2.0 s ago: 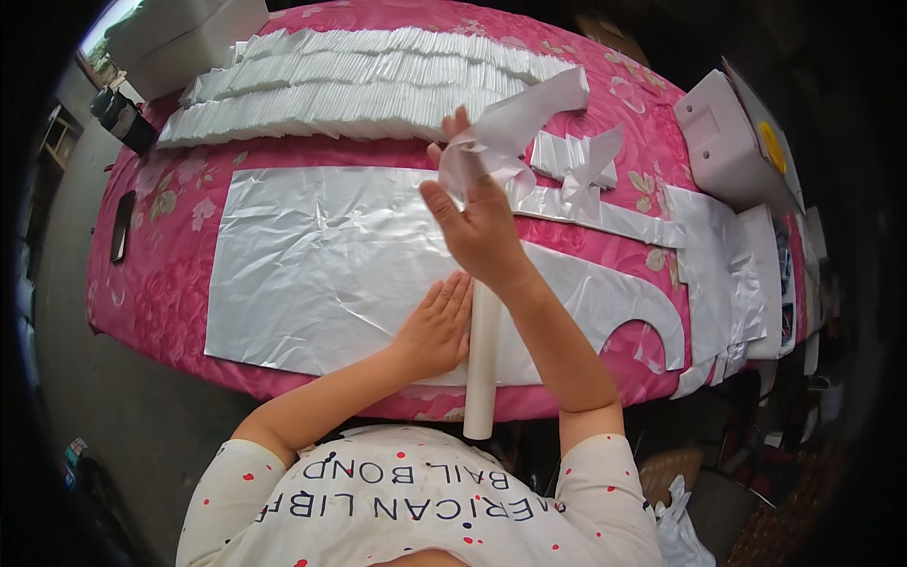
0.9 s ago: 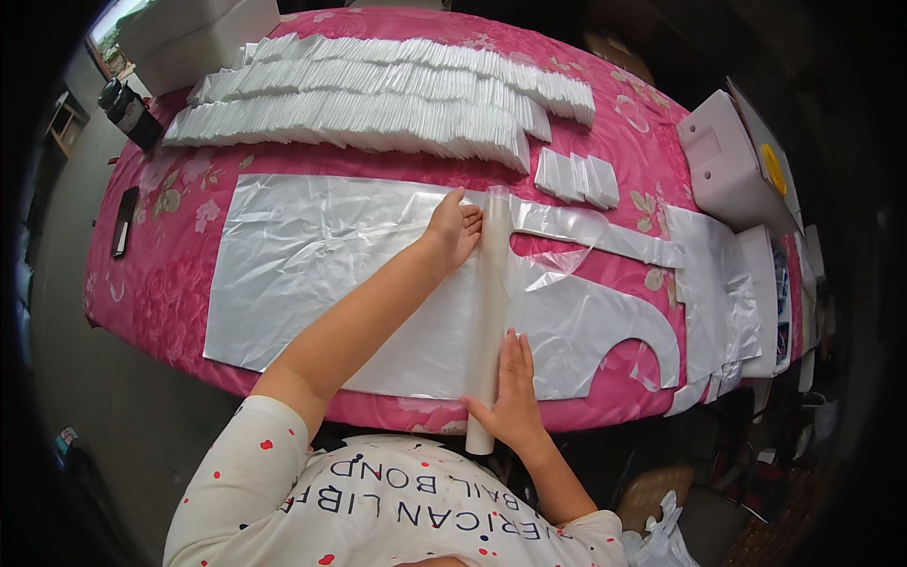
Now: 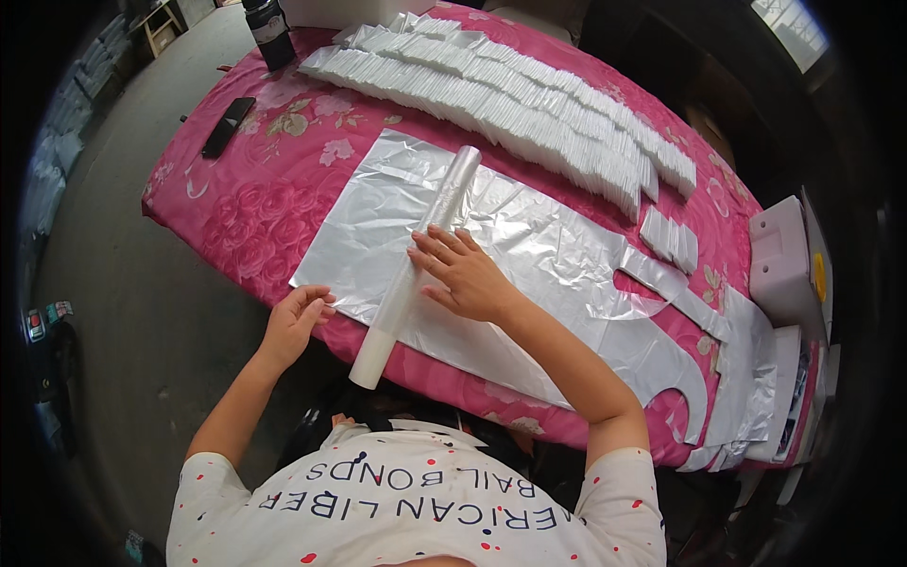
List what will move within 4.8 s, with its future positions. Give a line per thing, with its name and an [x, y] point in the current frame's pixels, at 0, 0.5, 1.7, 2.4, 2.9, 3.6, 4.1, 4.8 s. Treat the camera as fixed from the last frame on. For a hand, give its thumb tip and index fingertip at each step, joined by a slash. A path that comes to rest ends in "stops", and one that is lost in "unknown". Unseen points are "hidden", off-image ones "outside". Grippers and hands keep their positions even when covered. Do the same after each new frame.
white plastic rolling tube: [417, 265] [360, 230] [447, 351] [388, 400] [514, 339] [516, 336] [601, 326] [561, 248]
thin white plastic apron: [411, 238] [364, 218] [479, 334] [575, 321] [525, 313] [524, 311] [523, 309] [516, 325]
left hand: [320, 299]/[328, 289] [345, 339]/[320, 296] [397, 391]/[408, 402] [319, 422]/[336, 412] [481, 375]/[509, 343] unknown
right hand: [420, 288]/[413, 252] [349, 209]/[387, 175] [556, 269]/[551, 276] [648, 277]/[645, 285] [582, 253]/[581, 261] [527, 353]/[539, 314] [606, 353]/[622, 323] [559, 298]/[556, 268]

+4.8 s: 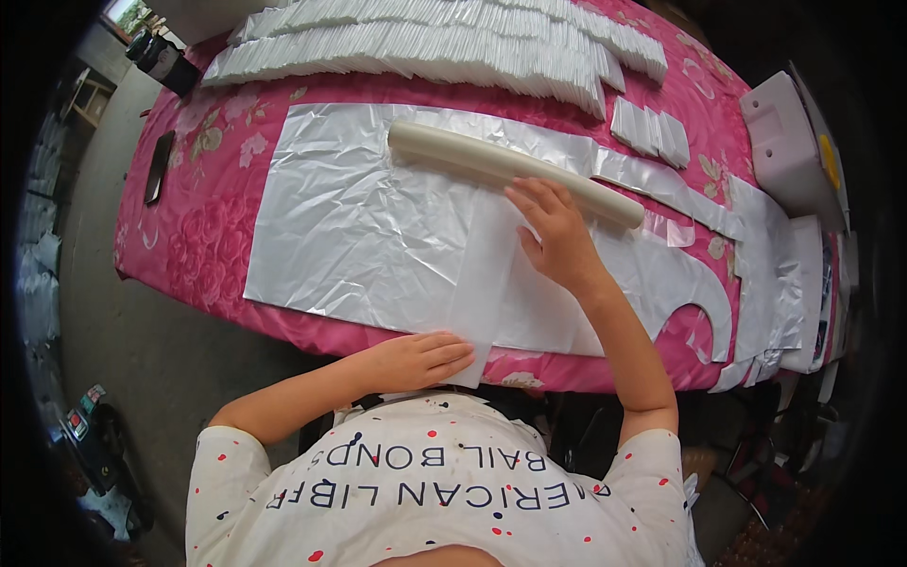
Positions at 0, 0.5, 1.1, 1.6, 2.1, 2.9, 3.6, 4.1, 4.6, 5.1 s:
thin white plastic apron: [488, 269] [477, 294] [499, 233] [497, 239] [484, 293] [499, 263] [491, 246] [407, 350] [679, 142] [654, 141]
left hand: [442, 374]/[472, 356] [455, 362]/[479, 296] [480, 315]/[487, 255] [467, 287]/[490, 246] [455, 317]/[480, 291] [503, 295]/[492, 220] [419, 335]/[428, 315] [389, 372]/[394, 369] [602, 182]/[600, 146] [640, 126]/[603, 123]
right hand: [528, 228]/[512, 196] [499, 318]/[484, 295] [504, 262]/[507, 276] [510, 271]/[499, 237] [507, 308]/[488, 291] [500, 255]/[508, 271] [453, 255]/[461, 211] [385, 370]/[380, 344] [685, 140]/[682, 133] [660, 142]/[665, 139]

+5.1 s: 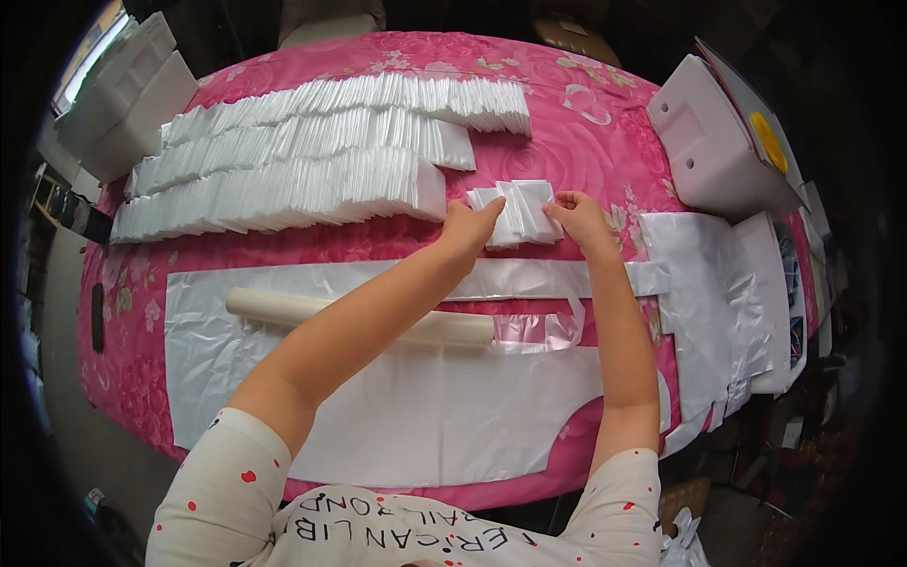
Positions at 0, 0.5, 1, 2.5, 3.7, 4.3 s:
white plastic rolling tube: [357, 319] [357, 319] [357, 319] [357, 319] [357, 319] [334, 328]
thin white plastic apron: [533, 208] [493, 213] hidden hidden hidden hidden
small stack of folded white aprons: [507, 214] [477, 228] [389, 394] [478, 142] [464, 143] [463, 143]
left hand: [504, 203]/[467, 208] [479, 249]/[468, 218] [412, 420]/[362, 339] [496, 147]/[466, 129] [351, 181]/[349, 143] [309, 381]/[305, 341]
right hand: [543, 205]/[553, 195] [481, 247]/[492, 203] [391, 421]/[410, 340] [467, 182]/[493, 138] [463, 179]/[491, 132] [420, 357]/[416, 313]

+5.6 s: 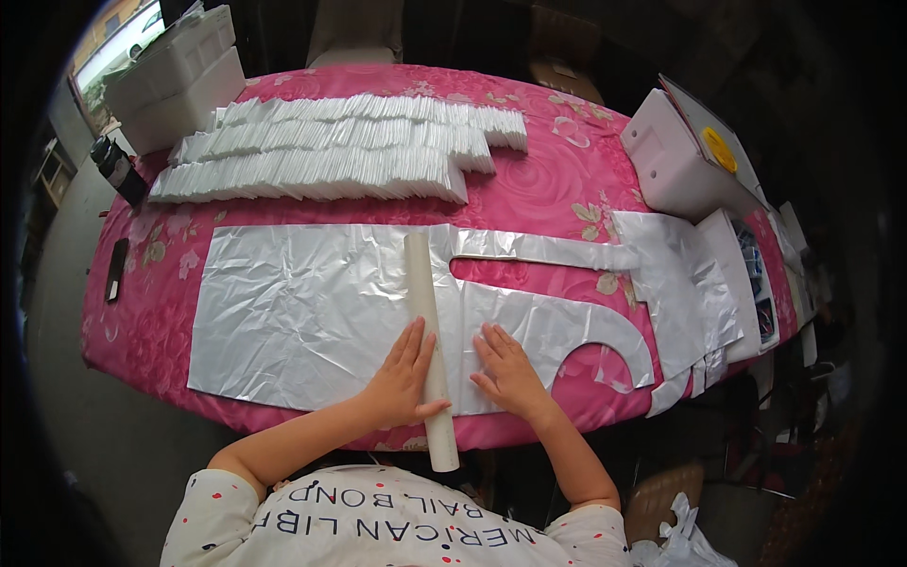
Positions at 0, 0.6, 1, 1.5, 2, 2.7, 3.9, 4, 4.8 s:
thin white plastic apron: [400, 315] [403, 319] [397, 320] [387, 322] [389, 313] [372, 306] [368, 314] [366, 314] [337, 314]
left hand: [445, 405]/[429, 336] [455, 404]/[447, 338] [393, 350]/[398, 343] [313, 331]/[327, 302] [418, 368]/[418, 324] [418, 368]/[418, 324] [387, 320]/[372, 268] [387, 321]/[371, 268] [391, 239]/[416, 254]
right hand: [481, 368]/[484, 336] [623, 351]/[627, 350] [411, 426]/[413, 404] [427, 450]/[451, 452] [434, 340]/[448, 362] [527, 193]/[509, 173] [494, 234]/[516, 208] [504, 231]/[529, 206] [453, 364]/[454, 322]

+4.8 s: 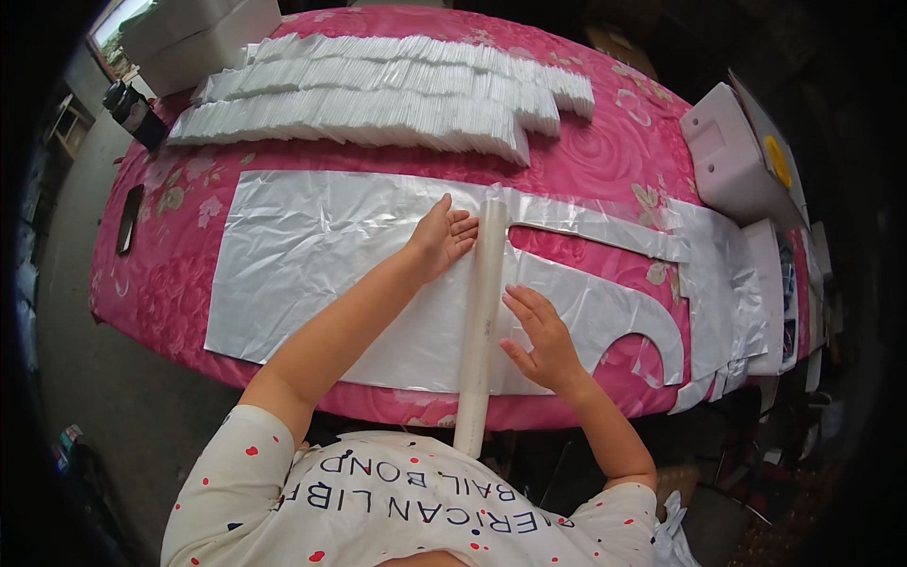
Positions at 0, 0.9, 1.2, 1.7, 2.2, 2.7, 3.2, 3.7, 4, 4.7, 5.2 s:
white plastic rolling tube: [482, 326] [324, 296] [286, 281] [265, 287] [310, 256] [343, 364] [336, 371] [333, 374] [334, 373] [346, 377] [333, 380]
thin white plastic apron: [383, 276] [271, 289] [267, 274] [248, 274] [294, 230] [349, 339] [338, 351] [335, 353] [341, 345] [350, 351] [338, 356]
left hand: [445, 195]/[469, 213] [228, 364]/[249, 347] [277, 384]/[243, 349] [277, 393]/[267, 361] [296, 345]/[297, 319] [319, 436]/[332, 420] [292, 435]/[332, 428] [289, 436]/[333, 432] [292, 434]/[334, 431] [317, 453]/[333, 425] [294, 448]/[332, 431]
right hand: [503, 341]/[510, 295] [330, 313]/[313, 275] [256, 296]/[245, 268] [241, 267]/[272, 229] [265, 265]/[292, 240] [428, 207]/[438, 201] [391, 266]/[398, 269] [396, 263]/[403, 268] [407, 246]/[410, 256] [408, 239]/[420, 258] [399, 272]/[415, 278]

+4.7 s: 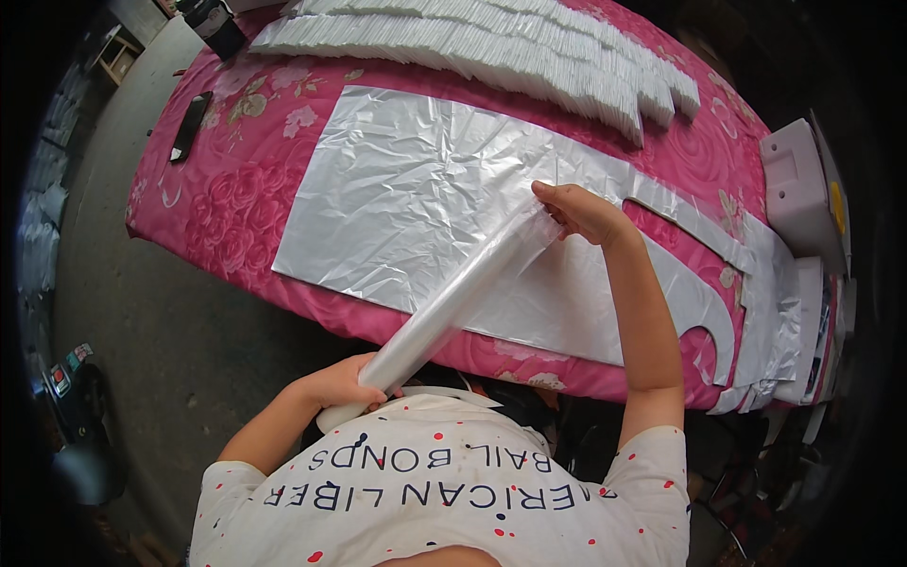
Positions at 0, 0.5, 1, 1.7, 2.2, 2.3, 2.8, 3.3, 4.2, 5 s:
white plastic rolling tube: [432, 320] [422, 322] [362, 373] [509, 253] [509, 253] [509, 253] [608, 220] [529, 281] [534, 167] [534, 167]
thin white plastic apron: [461, 292] [448, 295] [560, 243] [532, 241] [538, 236] [531, 234] [523, 246] [516, 248] [502, 277] [518, 232]
left hand: [386, 401]/[402, 370] [364, 393]/[402, 377] [303, 426]/[323, 413] [467, 355]/[504, 312] [469, 378]/[499, 320] [472, 379]/[501, 321] [473, 386]/[505, 329] [479, 371]/[508, 337] [456, 374]/[477, 358] [495, 282]/[490, 223]
right hand: [530, 188]/[533, 210] [515, 219]/[527, 229] [629, 192]/[629, 200] [573, 180]/[585, 190] [609, 157]/[605, 160] [609, 178]/[607, 169] [622, 263]/[630, 231] [570, 301]/[558, 273] [531, 320]/[509, 295] [528, 256]/[526, 271]

